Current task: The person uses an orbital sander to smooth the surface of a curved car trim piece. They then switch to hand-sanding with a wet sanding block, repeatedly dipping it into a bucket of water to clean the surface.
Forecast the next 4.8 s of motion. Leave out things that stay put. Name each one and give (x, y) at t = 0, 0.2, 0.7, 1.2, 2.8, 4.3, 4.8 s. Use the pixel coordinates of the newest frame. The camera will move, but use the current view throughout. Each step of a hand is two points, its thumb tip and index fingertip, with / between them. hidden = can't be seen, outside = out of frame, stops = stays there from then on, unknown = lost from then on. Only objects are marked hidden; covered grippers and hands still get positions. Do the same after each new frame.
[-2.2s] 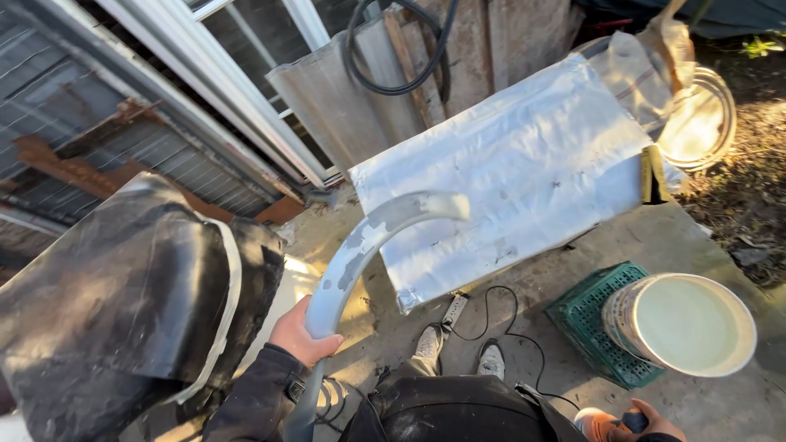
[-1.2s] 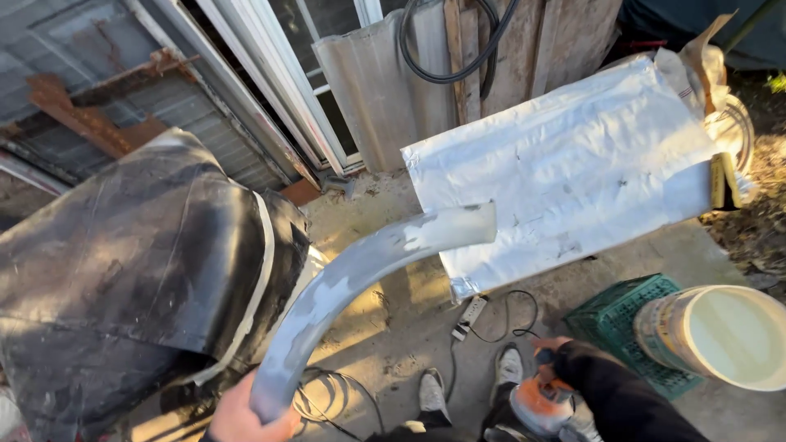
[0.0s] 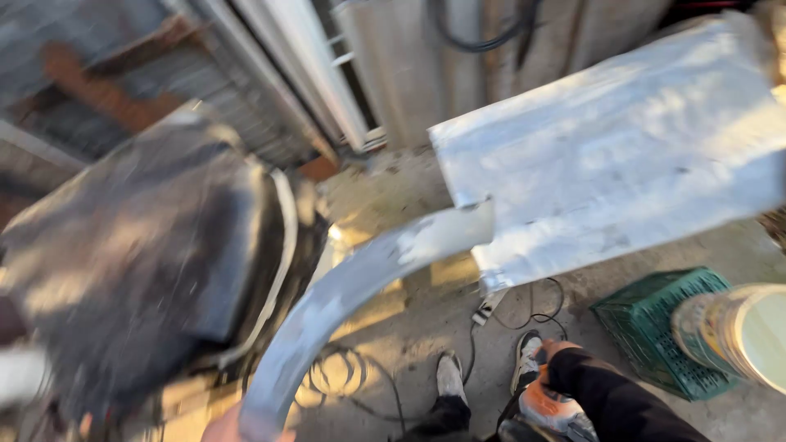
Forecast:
curved grey car trim piece: (307, 324) (287, 343) (155, 328) (50, 400) outside (505, 210) (535, 230)
orange orbital sander: (549, 398) (550, 384) (583, 350) (540, 313) (146, 260) hidden hidden
left hand: (288, 430)/(270, 382) (261, 434)/(268, 376) (20, 415)/(121, 363) (52, 400)/(108, 363) outside (527, 302)/(518, 259) (556, 305)/(551, 264)
right hand: (542, 376)/(541, 346) (544, 363)/(547, 351) (586, 359)/(612, 331) (557, 335)/(580, 293) (130, 262)/(129, 215) unknown

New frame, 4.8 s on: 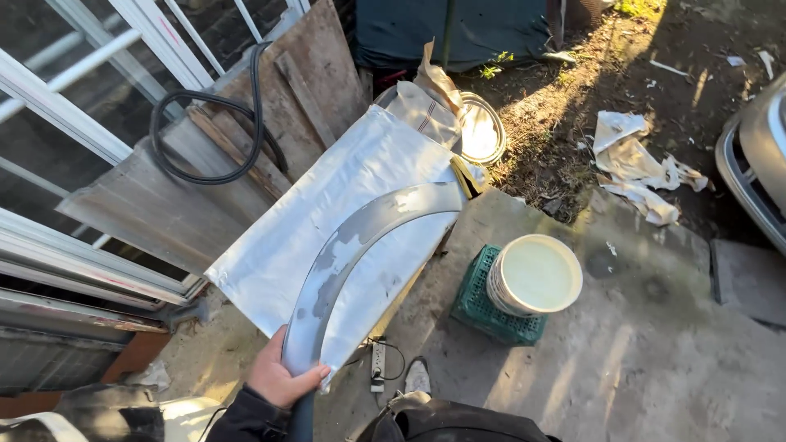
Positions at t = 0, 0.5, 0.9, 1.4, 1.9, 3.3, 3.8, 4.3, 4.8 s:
curved grey car trim piece: (319, 289) (289, 294) (305, 275) (333, 227) (340, 222) (340, 222) (340, 222) (329, 192) (375, 206)
folded yellow and black sandpaper: (465, 177) (465, 177) (465, 177) (465, 177) (465, 177) (465, 177) (468, 173) (538, 250) (531, 250)
left hand: (321, 364)/(311, 328) (328, 343)/(305, 303) (335, 303)/(317, 279) (336, 253)/(310, 230) (376, 69)/(369, 58) (256, 23)/(283, 46) (327, 200)/(346, 211) (342, 176)/(350, 186) (403, 198)/(400, 207)

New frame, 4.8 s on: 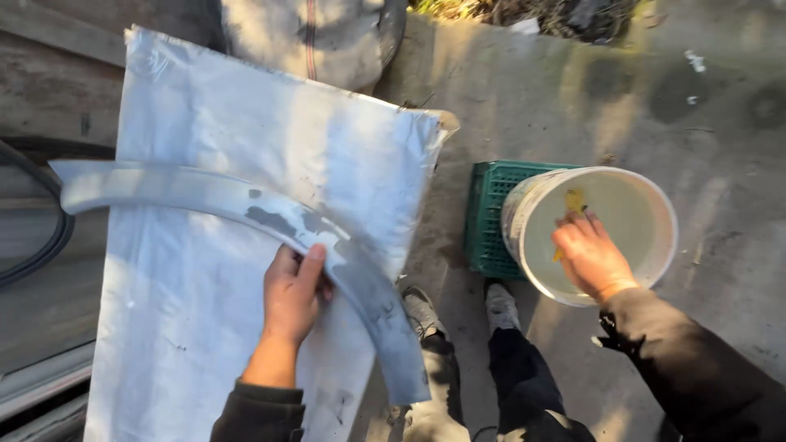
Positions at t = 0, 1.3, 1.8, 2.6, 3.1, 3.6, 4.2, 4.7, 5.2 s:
curved grey car trim piece: (295, 223) (292, 195) (344, 131) (326, 130) (336, 135) (333, 146) (346, 148) (352, 142) (344, 139)
folded yellow and black sandpaper: (572, 215) (593, 217) (557, 224) (382, 358) (386, 289) (499, 171) (543, 200) (592, 215) (607, 189)
left hand: (319, 247)/(324, 254) (394, 287)/(325, 223) (400, 240)/(394, 194) (371, 233)/(380, 195) (376, 235)/(386, 198) (369, 238)/(372, 194) (373, 234)/(371, 187) (373, 227)/(371, 179) (375, 222)/(371, 176)
right hand: (565, 253)/(557, 240) (607, 221)/(607, 204) (572, 245)/(575, 210) (359, 388)/(389, 323) (353, 380)/(398, 289) (495, 224)/(494, 211) (544, 211)/(541, 195) (609, 218)/(608, 206) (610, 199)/(608, 179)

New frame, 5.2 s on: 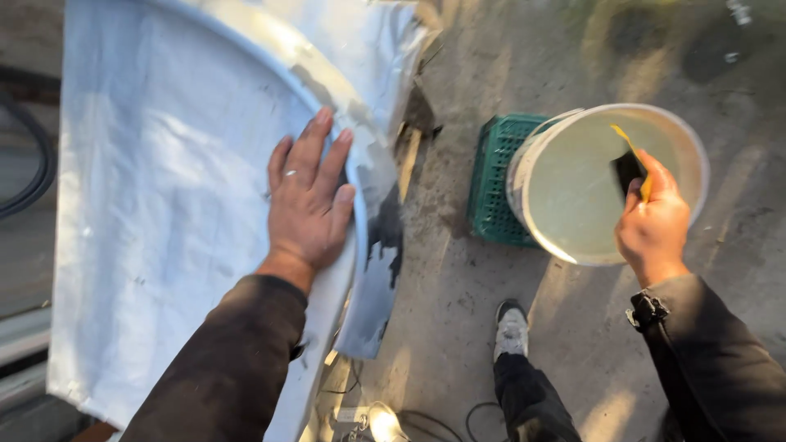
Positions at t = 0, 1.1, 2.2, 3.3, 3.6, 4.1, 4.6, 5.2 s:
curved grey car trim piece: (332, 92) (336, 126) (340, 117) (322, 92) (322, 88) (329, 93) outside (346, 98)
folded yellow and black sandpaper: (631, 167) (355, 319) (347, 317) (364, 321) (378, 237) (376, 279) (384, 180) (390, 311)
left hand: (351, 186)/(349, 132) (373, 198)/(346, 134) (373, 199)/(348, 131) (366, 194)/(347, 128) (352, 188)/(352, 133) (351, 191)/(346, 131) (359, 195)/(346, 136) (369, 190)/(362, 131)
right hand: (633, 180)/(634, 156) (329, 400)/(345, 323) (323, 405)/(337, 327) (330, 385)/(388, 290) (332, 324)/(391, 230) (332, 343)/(376, 253) (340, 246)/(387, 165) (383, 353)/(389, 315)

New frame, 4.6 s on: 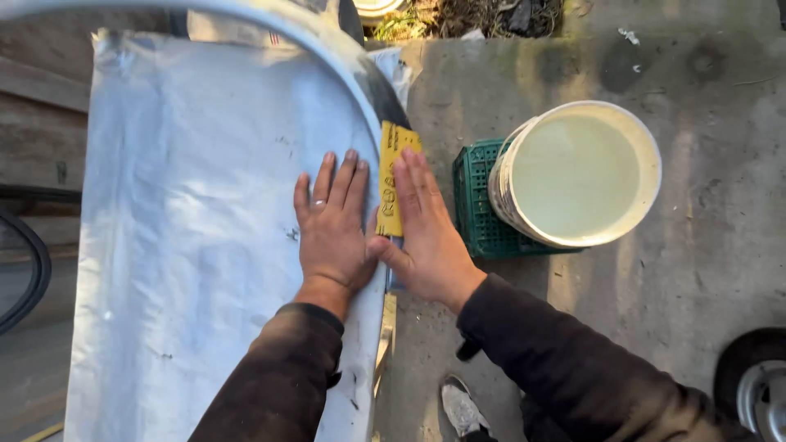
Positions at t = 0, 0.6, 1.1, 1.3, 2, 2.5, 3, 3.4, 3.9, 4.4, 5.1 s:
curved grey car trim piece: (329, 44) (355, 122) (350, 136) (357, 134) (348, 134) (351, 138) (346, 133) (357, 137) (355, 131) stops
folded yellow and black sandpaper: (397, 179) (420, 312) (584, 207) (575, 167) (489, 201) (401, 219) (409, 273) (410, 233) (417, 252) (414, 237) (414, 202)
left hand: (375, 205)/(357, 157) (384, 197)/(371, 146) (389, 209)/(372, 156) (384, 211)/(375, 159) (370, 216)/(375, 165) (369, 215)/(372, 166) (368, 210)/(373, 162) (378, 214)/(382, 165) (377, 209)/(382, 159) stops
right hand: (368, 247)/(397, 165) (421, 357)/(421, 313) (595, 238)/(594, 200) (582, 200)/(579, 169) (502, 220)/(497, 188) (367, 309)/(396, 225) (372, 319)/(402, 237) (370, 312)/(400, 226) (371, 309)/(415, 228) (378, 308)/(416, 231) (364, 280)/(413, 195)

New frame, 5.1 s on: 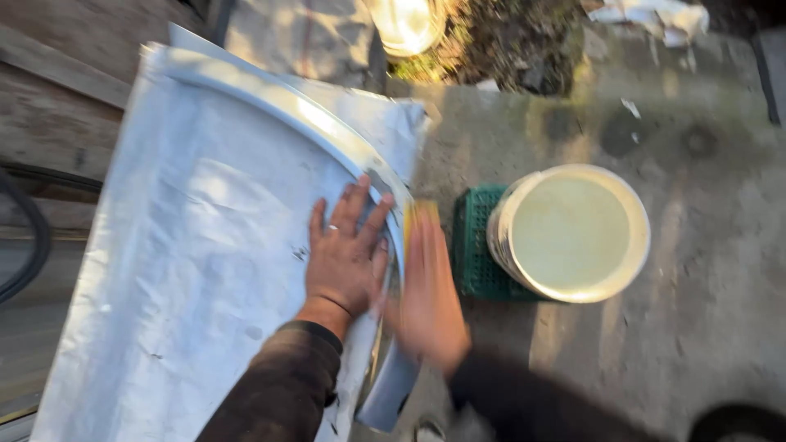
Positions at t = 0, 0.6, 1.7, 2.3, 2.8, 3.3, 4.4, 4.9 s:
curved grey car trim piece: (368, 167) (376, 165) (373, 172) (377, 168) (373, 163) (378, 170) (380, 181) (384, 176)
folded yellow and black sandpaper: (420, 239) (428, 310) (409, 245) (424, 264) (415, 288) (419, 257) (555, 219) (562, 243)
left hand: (385, 242)/(392, 195) (383, 242)/(392, 194) (382, 243)/(393, 199) (402, 243)/(397, 199) (401, 240)/(394, 194) (402, 248)/(395, 201) (391, 245)/(390, 199) (398, 245)/(402, 204)
right hand: (365, 311)/(420, 232) (383, 355)/(436, 280) (382, 358)/(402, 264) (403, 386)/(396, 300) (404, 389)/(390, 307) (399, 344)/(409, 258) (560, 232)/(551, 203) (566, 241)/(555, 232)

